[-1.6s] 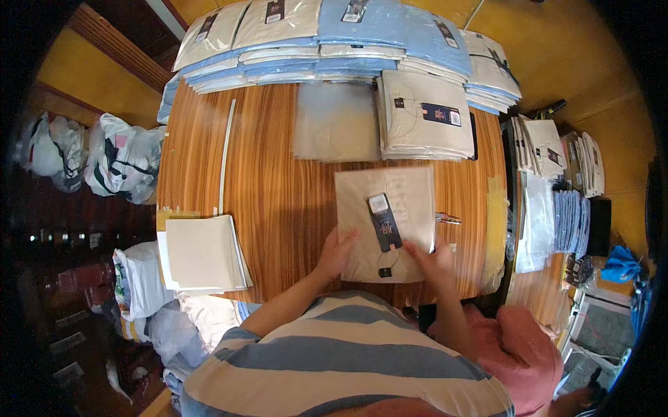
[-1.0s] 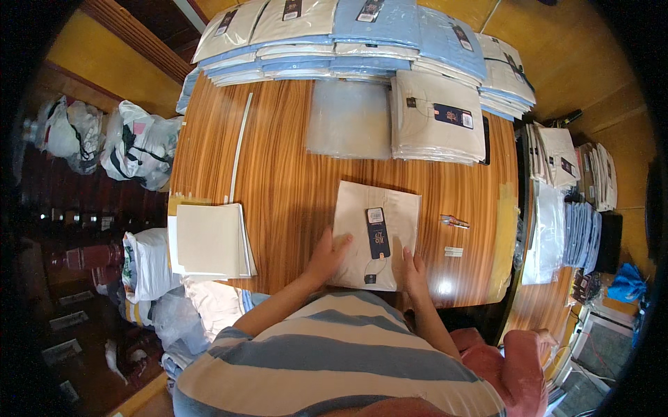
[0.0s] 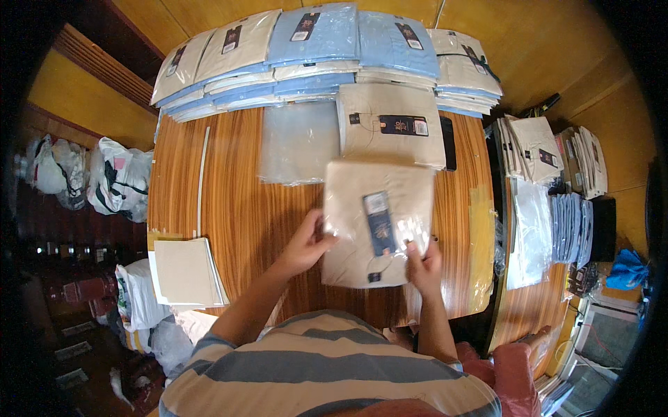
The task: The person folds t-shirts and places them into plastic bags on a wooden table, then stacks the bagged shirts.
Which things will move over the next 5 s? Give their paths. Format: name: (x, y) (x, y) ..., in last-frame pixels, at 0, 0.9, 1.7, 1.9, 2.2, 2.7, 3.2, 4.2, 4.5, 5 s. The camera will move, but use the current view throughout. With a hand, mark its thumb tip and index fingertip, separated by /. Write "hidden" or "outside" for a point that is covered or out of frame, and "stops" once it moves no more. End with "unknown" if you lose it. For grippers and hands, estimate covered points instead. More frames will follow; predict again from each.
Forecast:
bagged cream t-shirt: (377, 223) (355, 295) (321, 248) (333, 237) (403, 134) (407, 45) (399, 35) stops
bagged cream t-shirt: hidden hidden hidden (299, 262) (323, 254) (322, 256) (324, 254) (284, 257) (285, 257) (316, 248)
bagged cream t-shirt: (391, 124) (391, 124) (391, 124) (391, 124) (391, 124) (391, 124) (391, 124) (394, 120) (391, 126) (280, 257)
left hand: (336, 239)/(332, 212) (315, 290)/(307, 267) (291, 267)/(290, 269) (291, 268)/(290, 272) (295, 268)/(292, 272) (294, 271)/(292, 276) (301, 272)/(298, 271) (262, 264)/(266, 256) (254, 256)/(268, 252) (269, 264)/(264, 244)
right hand: (411, 243)/(408, 237) (342, 283)/(349, 261) (343, 259)/(365, 257) (365, 255)/(383, 247) (462, 159)/(469, 149) (430, 41)/(455, 46) (395, 106)/(404, 92) (392, 156)/(387, 126) (394, 151)/(383, 132) (258, 257)/(246, 240)

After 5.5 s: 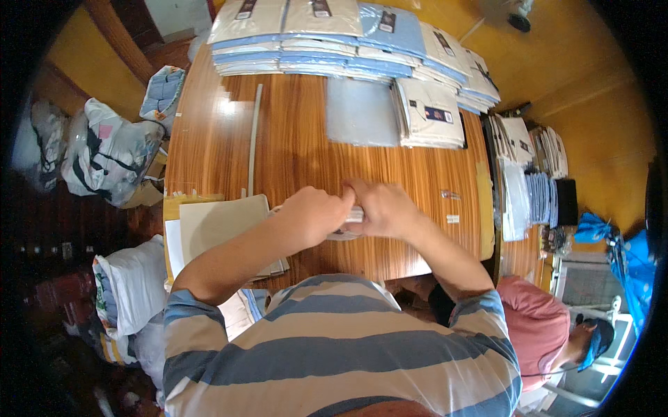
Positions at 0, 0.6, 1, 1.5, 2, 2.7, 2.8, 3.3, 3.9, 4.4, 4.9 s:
bagged cream t-shirt: (342, 214) (308, 100) (251, 7) stops
bagged cream t-shirt: (430, 112) (430, 112) (430, 112) (430, 112) (430, 112) (426, 114) (426, 113) (434, 114) (377, 234) (408, 223) (342, 209)
bagged cream t-shirt: hidden hidden hidden hidden hidden hidden hidden (415, 118) (328, 228) (326, 211) (340, 217)
left hand: (330, 224)/(337, 201) (274, 154)/(263, 137) (217, 16)/(212, 24) (211, 10)/(202, 14) (240, 16)/(243, 16) (321, 188)/(305, 173) (319, 218)/(309, 201) (313, 234)/(313, 219) (321, 239)/(322, 227) (352, 164)/(363, 150) (322, 231)/(310, 224)
right hand: (356, 225)/(353, 185) (352, 107)/(353, 106) outside/(281, 5) (371, 90)/(368, 92) (438, 173)/(431, 173) (436, 133)/(437, 140) (434, 131)/(433, 137) (443, 123)/(443, 123) (400, 245)/(398, 240) (434, 233)/(432, 221) (363, 191)/(370, 179)

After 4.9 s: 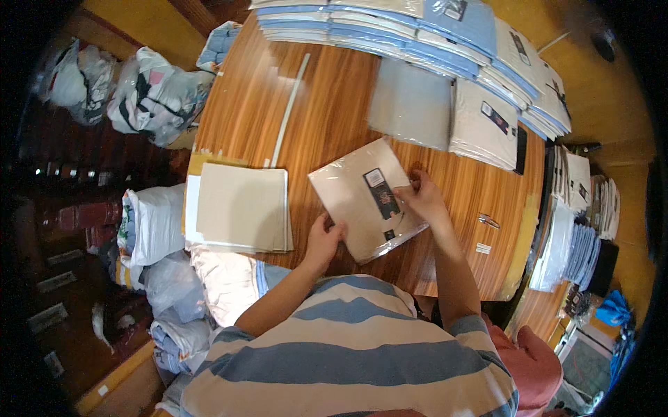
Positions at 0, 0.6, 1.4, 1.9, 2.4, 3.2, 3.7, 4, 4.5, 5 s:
bagged cream t-shirt: (369, 200) (394, 80) outside stops
bagged cream t-shirt: (485, 123) (485, 123) (485, 123) (485, 123) (487, 120) (485, 123) (420, 214) (399, 219) (379, 231) (362, 218)
left hand: (342, 218)/(333, 206) (339, 97)/(338, 77) outside outside (270, 83)/(258, 60) (347, 231)/(352, 216) (366, 221)/(361, 198) (383, 216)/(389, 187) (359, 213)/(357, 196) (342, 202)/(336, 198)
right hand: (397, 186)/(411, 175) (435, 114)/(451, 111) outside (460, 97)/(464, 95) (490, 151)/(486, 154) (483, 142)/(481, 149) (417, 245)/(411, 247) (391, 272)/(386, 273) (482, 128)/(495, 107) (498, 161)/(510, 149)

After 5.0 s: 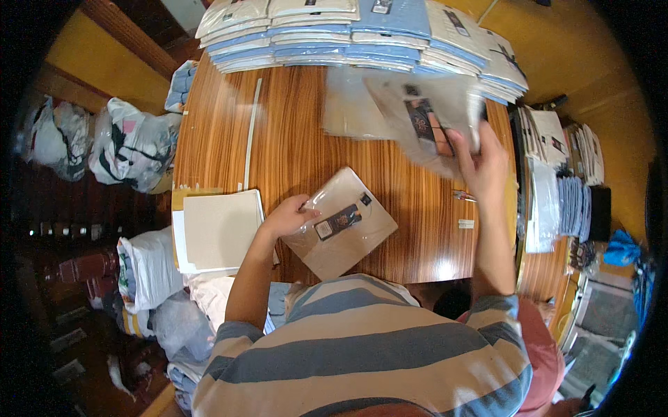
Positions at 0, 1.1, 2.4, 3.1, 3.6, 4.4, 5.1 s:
bagged cream t-shirt: (339, 224) (383, 214) hidden hidden hidden hidden hidden
bagged cream t-shirt with orange tag: (428, 122) (368, 227) (398, 2) stops
bagged cream t-shirt: hidden (441, 113) (441, 113) (441, 113) (446, 132) (462, 186) (475, 40)
left hand: (318, 212)/(313, 210) (358, 208)/(361, 182) (231, 38)/(204, 19) (222, 42)/(188, 31) (362, 199)/(362, 183) (419, 211)/(417, 189) (374, 175)/(365, 145)
right hand: (454, 138)/(464, 124) (384, 249)/(398, 242) (421, 1)/outside (455, 145)/(450, 149) (463, 142)/(459, 145) (477, 210)/(483, 200) (495, 35)/(499, 39)

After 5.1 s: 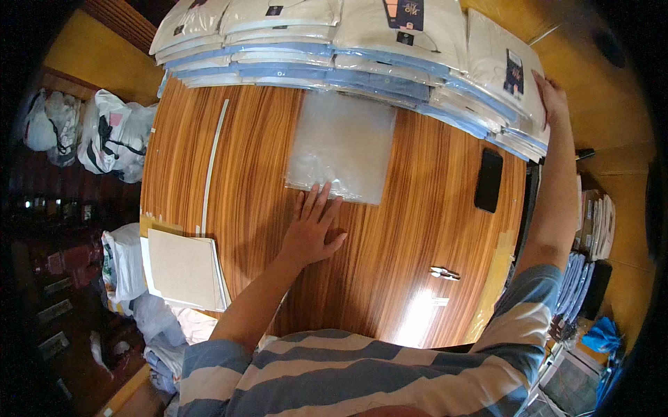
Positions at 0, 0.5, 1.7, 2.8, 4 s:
stack of clear plastic bags: (341, 147) (341, 147) (326, 148) (248, 332) (229, 399)
left hand: (343, 233)/(338, 197) (344, 229)/(337, 192) (305, 199)/(278, 173) (239, 340)/(238, 327) (239, 403)/(232, 392)
right hand: (531, 70)/(534, 73) (509, 186)/(513, 176) (358, 131)/(367, 123) (277, 311)/(277, 288) (207, 386)/(195, 364)

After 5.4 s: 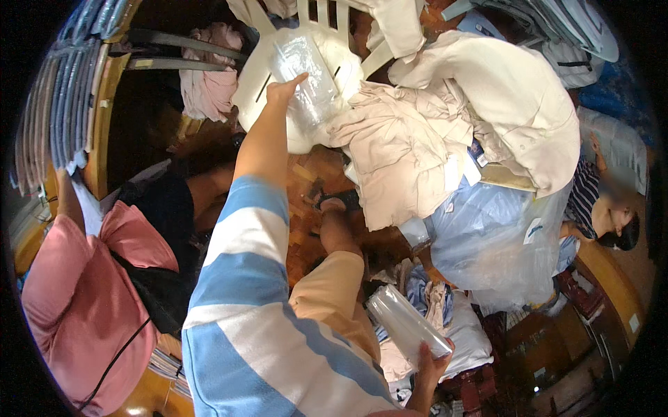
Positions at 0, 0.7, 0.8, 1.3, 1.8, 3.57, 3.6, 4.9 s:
stack of clear plastic bags: (409, 325) (417, 344) (424, 345) (495, 347) (458, 354) (277, 79) (277, 79) hidden
pack of clear plastic bags: (305, 81) (291, 130) (279, 197) outside outside (268, 93) (268, 93) hidden
left hand: (304, 79)/(287, 89) (288, 130)/(287, 107) (270, 179)/(281, 143) (324, 388)/(348, 365) outside/(366, 386) (372, 148)/(370, 120) (400, 182)/(402, 154) (341, 322)/(350, 306)
right hand: (425, 344)/(442, 339) (434, 357)/(455, 351) (443, 360)/(463, 352) (492, 400)/(519, 382) outside (374, 316)/(378, 312) (371, 316)/(375, 312) (303, 354)/(301, 343)

